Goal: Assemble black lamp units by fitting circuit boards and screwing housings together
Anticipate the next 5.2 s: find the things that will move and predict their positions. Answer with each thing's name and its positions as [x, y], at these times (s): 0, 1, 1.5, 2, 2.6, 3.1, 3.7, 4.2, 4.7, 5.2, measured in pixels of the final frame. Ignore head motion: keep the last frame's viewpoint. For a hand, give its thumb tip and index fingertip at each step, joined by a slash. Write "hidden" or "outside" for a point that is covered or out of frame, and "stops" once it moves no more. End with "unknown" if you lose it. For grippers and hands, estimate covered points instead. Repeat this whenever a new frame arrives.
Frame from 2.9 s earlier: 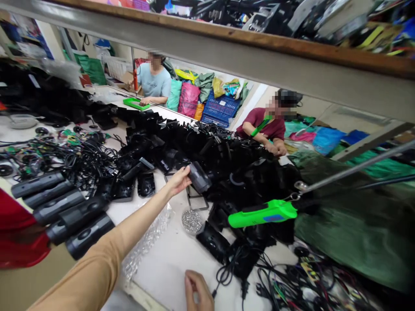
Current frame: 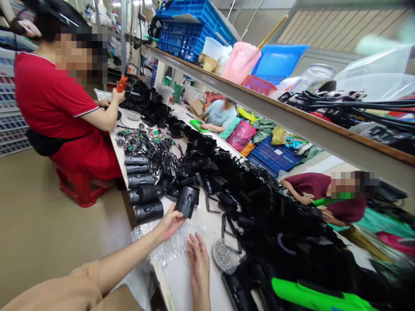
black curved lamp housing shell: [187, 201] [210, 276] [210, 257] [205, 286] [201, 282] [201, 282] [201, 282] [201, 282] [200, 281] [196, 283]
clear bubble wrap sheet: [169, 244] [181, 238] [189, 232] [189, 232] [178, 234] [176, 230] [176, 230] [177, 226] stops
left hand: [183, 215]/[182, 205] [204, 245]/[209, 232] [204, 259]/[212, 245] [201, 287]/[211, 269] [205, 219]/[202, 215] [201, 200]/[200, 198] [172, 243]/[185, 218] [200, 250]/[206, 236] [200, 273]/[199, 253] [195, 266]/[202, 257]
right hand: [196, 239]/[196, 233] [217, 273]/[212, 266] [221, 270]/[219, 255] [203, 293]/[213, 278] [213, 297]/[216, 284] [220, 295]/[222, 283] [185, 227]/[186, 221] [225, 253]/[219, 254] [221, 285]/[216, 282] [212, 268]/[207, 264]

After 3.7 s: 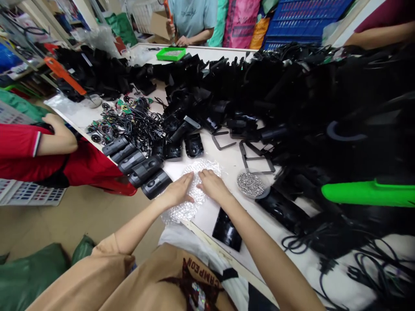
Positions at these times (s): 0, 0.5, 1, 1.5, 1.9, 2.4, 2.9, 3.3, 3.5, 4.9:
black curved lamp housing shell: [228, 230] [228, 230] [230, 223] [228, 224] [228, 226] [229, 226] [234, 225] [236, 228] [236, 228] [250, 240]
black power cord with green circuit board: [360, 281] [360, 281] [360, 281] [360, 281] [360, 281] [360, 281] [360, 281] [360, 281] [360, 281] outside
left hand: [192, 202]/[194, 175] [214, 201]/[217, 185] [225, 218]/[220, 200] [222, 211]/[227, 199] [222, 211]/[229, 201] [222, 212]/[229, 201] [232, 213]/[232, 199] [232, 223]/[223, 201] [226, 221]/[220, 202] [281, 245]/[279, 230]
right hand: [197, 183]/[196, 177] [245, 191]/[241, 193] [251, 222]/[246, 220] [238, 207]/[234, 205] [238, 207]/[233, 206] [242, 209]/[242, 213] [341, 244]/[329, 234] outside outside unknown

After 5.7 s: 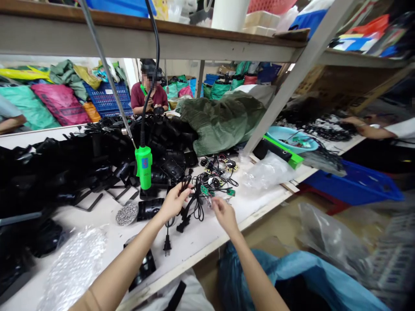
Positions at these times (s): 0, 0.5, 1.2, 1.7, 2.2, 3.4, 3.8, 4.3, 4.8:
round lamp module with wired circuit board: [213, 179] [214, 181] [233, 144] [207, 149] [142, 205] [106, 264] [106, 267] [85, 296] [79, 291]
black power cord with green circuit board: [198, 197] [197, 215] [205, 222] [199, 227] stops
left hand: [190, 188]/[193, 186] [186, 214]/[188, 213] [198, 210]/[200, 199] [184, 186]/[188, 173] [153, 199]/[154, 191] [129, 236]/[141, 222] [129, 235]/[140, 226] [132, 274]/[134, 242] [110, 248]/[121, 231]
right hand: [214, 202]/[211, 199] [214, 188]/[215, 180] [243, 139]/[239, 138] [214, 156]/[211, 141] [170, 213]/[171, 190] [148, 228]/[156, 229] [151, 229]/[158, 229] [160, 230]/[163, 230] [168, 239]/[166, 242]

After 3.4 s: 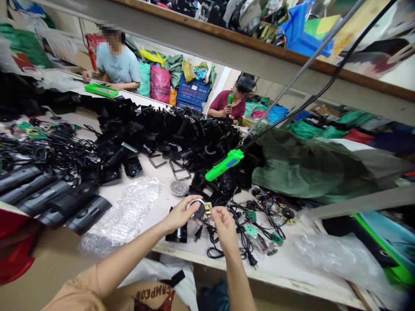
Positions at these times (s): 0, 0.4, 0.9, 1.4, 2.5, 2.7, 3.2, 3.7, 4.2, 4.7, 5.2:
round lamp module with wired circuit board: [202, 210] [203, 211] [204, 219] [196, 213] [196, 213] [198, 202] [198, 220] [184, 237] [182, 242] [181, 215] [179, 221]
left hand: [200, 203]/[202, 199] [198, 202]/[202, 201] [205, 229]/[209, 210] [193, 201]/[193, 195] [193, 188]/[206, 189] [189, 187]/[199, 188] [187, 206]/[196, 215] [181, 222]/[187, 235] [172, 229]/[180, 242] [173, 212]/[176, 212] [172, 214]/[175, 214]
right hand: [212, 208]/[211, 212] [216, 210]/[215, 214] [224, 216]/[223, 217] [230, 227]/[228, 228] [184, 252]/[183, 239] [204, 235]/[202, 233] [218, 219]/[210, 210] [200, 238]/[194, 242] [198, 239]/[192, 239] [189, 211]/[187, 212] [188, 220]/[188, 220]

